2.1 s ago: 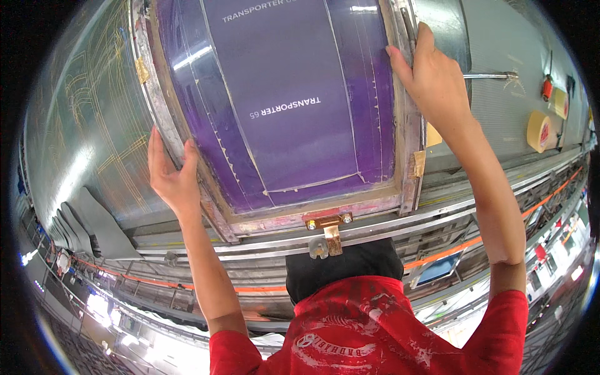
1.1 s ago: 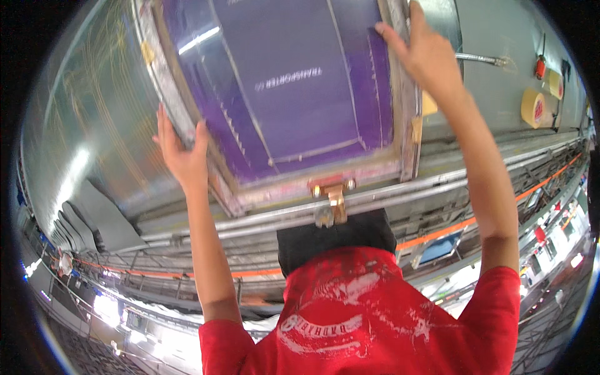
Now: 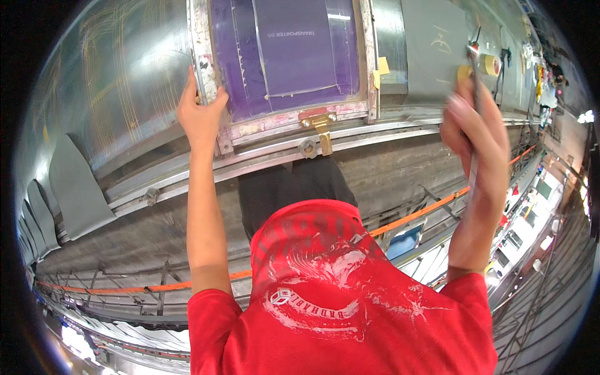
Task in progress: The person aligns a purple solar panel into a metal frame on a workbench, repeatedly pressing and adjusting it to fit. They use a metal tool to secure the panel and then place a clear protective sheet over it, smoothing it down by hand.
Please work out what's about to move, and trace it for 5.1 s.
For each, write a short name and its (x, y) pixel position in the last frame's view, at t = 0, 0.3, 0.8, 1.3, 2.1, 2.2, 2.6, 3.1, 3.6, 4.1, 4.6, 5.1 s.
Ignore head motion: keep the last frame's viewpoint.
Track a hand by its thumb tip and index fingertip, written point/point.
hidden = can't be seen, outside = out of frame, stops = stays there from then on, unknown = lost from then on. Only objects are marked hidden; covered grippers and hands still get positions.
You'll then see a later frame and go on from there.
purple printing screen in metal frame: (289, 23) (292, 20) (286, 22) (278, 27) (295, 9) (289, 16) (308, 9) outside (298, 3) (304, 47) (288, 53) (292, 57)
metal T-handle socket wrench: (474, 103) (433, 44) (413, 36) (410, 34) (415, 45) (412, 44) (424, 45) (480, 102) (487, 198) (503, 231) (500, 84) (129, 76)
left hand: (223, 91)/(195, 66) (218, 91)/(194, 71) (211, 84)/(192, 65) (326, 79)/(321, 43) (238, 53)/(197, 51) (224, 58)/(209, 55) (220, 40)/(195, 51) outside outside outside outside (135, 220)/(126, 221)
right hand: (453, 94)/(452, 106) (366, 22)/(394, 16) (360, 26)/(383, 16) (358, 28)/(379, 16) (358, 27)/(373, 13) (355, 27)/(370, 11) (367, 18)/(388, 3) (486, 55)/(493, 40) (522, 224)/(512, 222) (518, 283)/(515, 281) (548, 142)/(555, 128) (140, 51)/(116, 47)

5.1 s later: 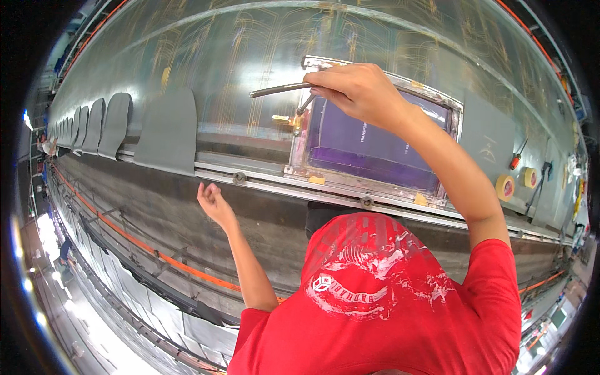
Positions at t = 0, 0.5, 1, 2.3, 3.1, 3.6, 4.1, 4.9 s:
metal T-handle socket wrench: (309, 99) (274, 106) (294, 95) (303, 103) (290, 125) (279, 119) (287, 123) (285, 117)
left hand: (213, 186)/(203, 183) (195, 148)/(187, 137) (277, 54)/(275, 61) (326, 66)/(321, 66) (216, 168)/(218, 163) (211, 118)/(205, 112) (325, 46)/(310, 56) (255, 32)/(256, 30)
right hand: (320, 92)/(310, 80) (282, 101)/(260, 98) (300, 88)/(306, 76) (304, 108)/(309, 101) (298, 106)/(309, 114) (279, 112)/(294, 110) (284, 107)/(293, 123) (302, 113)/(286, 103)

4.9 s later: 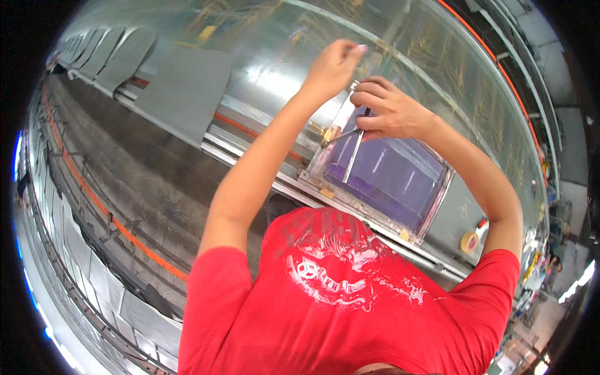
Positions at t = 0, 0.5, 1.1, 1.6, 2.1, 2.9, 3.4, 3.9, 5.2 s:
metal T-handle socket wrench: (349, 133) (367, 119) (372, 121) (370, 104) (366, 124) (348, 135) (347, 139) stops
left hand: (365, 49)/(355, 45) (363, 138)/(354, 100) (362, 129)/(367, 96) (359, 116)/(353, 118) (362, 132)/(358, 124) (369, 70)/(353, 78) (377, 83)/(372, 84) (386, 91)/(378, 91) (406, 107)/(404, 107)
right hand: (363, 137)/(359, 122) (369, 120)/(366, 107) (361, 117)/(370, 112) (361, 106)/(366, 99) (368, 119)/(375, 117) (362, 118)/(353, 125) (357, 127)/(351, 128) (348, 141)/(357, 138) (357, 140)/(367, 140)

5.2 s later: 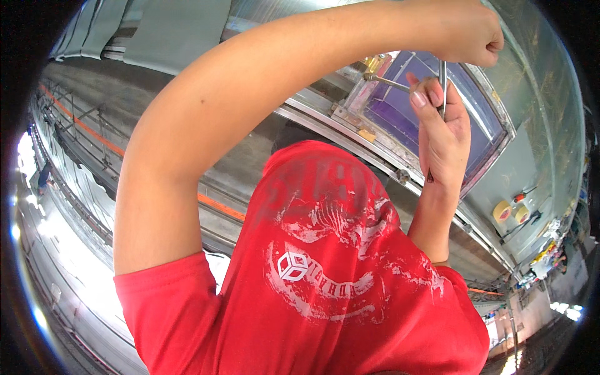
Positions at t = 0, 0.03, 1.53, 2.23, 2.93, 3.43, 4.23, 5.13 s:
purple printing screen in metal frame: (417, 117) (417, 117) (417, 117) (417, 117) (417, 117) (417, 117) (439, 114) (415, 100)
metal T-handle socket wrench: (401, 86) (397, 87) (399, 67) (442, 55) (435, 75) (438, 57) (513, 183) (521, 181)
left hand: (485, 60)/(480, 55) (484, 62)/(478, 58) (302, 34)/(297, 32) (493, 19)/(464, 16) (469, 34)/(460, 34) outside (437, 79)/(449, 58) (426, 42)/(427, 23)
right hand: (413, 96)/(427, 97) (412, 97)/(424, 93) (412, 50)/(418, 61) (420, 54)/(426, 39) (420, 61)/(429, 62) (409, 24)/(414, 21) (494, 165)/(494, 169) (507, 170)/(509, 173)

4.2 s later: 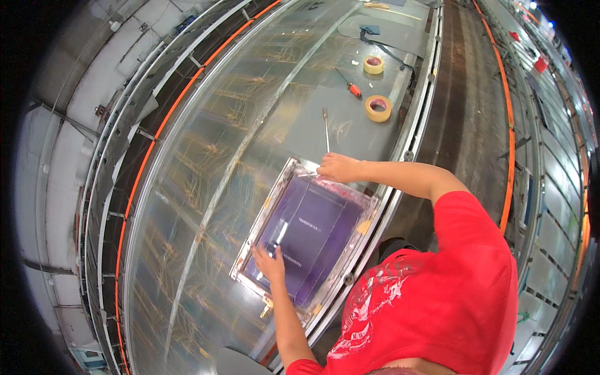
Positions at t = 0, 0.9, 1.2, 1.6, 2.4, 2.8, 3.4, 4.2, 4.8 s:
purple printing screen in metal frame: (305, 239) (304, 253) (288, 242) (187, 232) (284, 232) (287, 234) (292, 236) stops
metal T-handle socket wrench: (327, 141) (334, 105) stops
left hand: (278, 248)/(259, 243) (257, 253)/(244, 253) (224, 274)/(209, 270) (167, 289)/(151, 300) (278, 277)/(260, 283) (301, 253)/(278, 252) (308, 248)/(280, 246) (309, 247)/(277, 250) (308, 246)/(276, 250)
right hand: (319, 180)/(324, 174) (332, 134)/(334, 127) (355, 157)/(356, 152) (240, 202)/(238, 176) (304, 197)/(303, 177) (308, 200)/(303, 180) (311, 240)/(296, 218) stops

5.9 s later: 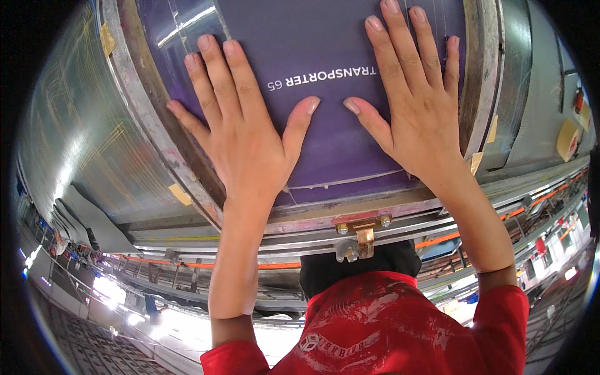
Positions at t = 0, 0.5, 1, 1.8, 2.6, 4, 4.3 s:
purple printing screen in metal frame: (317, 37) (308, 22) (324, 27) (317, 27) (320, 38) (305, 14) (305, 12)
right hand: (354, 99)/(379, 21) (396, 81)/(408, 18) (484, 22)/(510, 13) (458, 19)/outside (356, 108)/(398, 32) (339, 4)/outside (342, 2)/outside

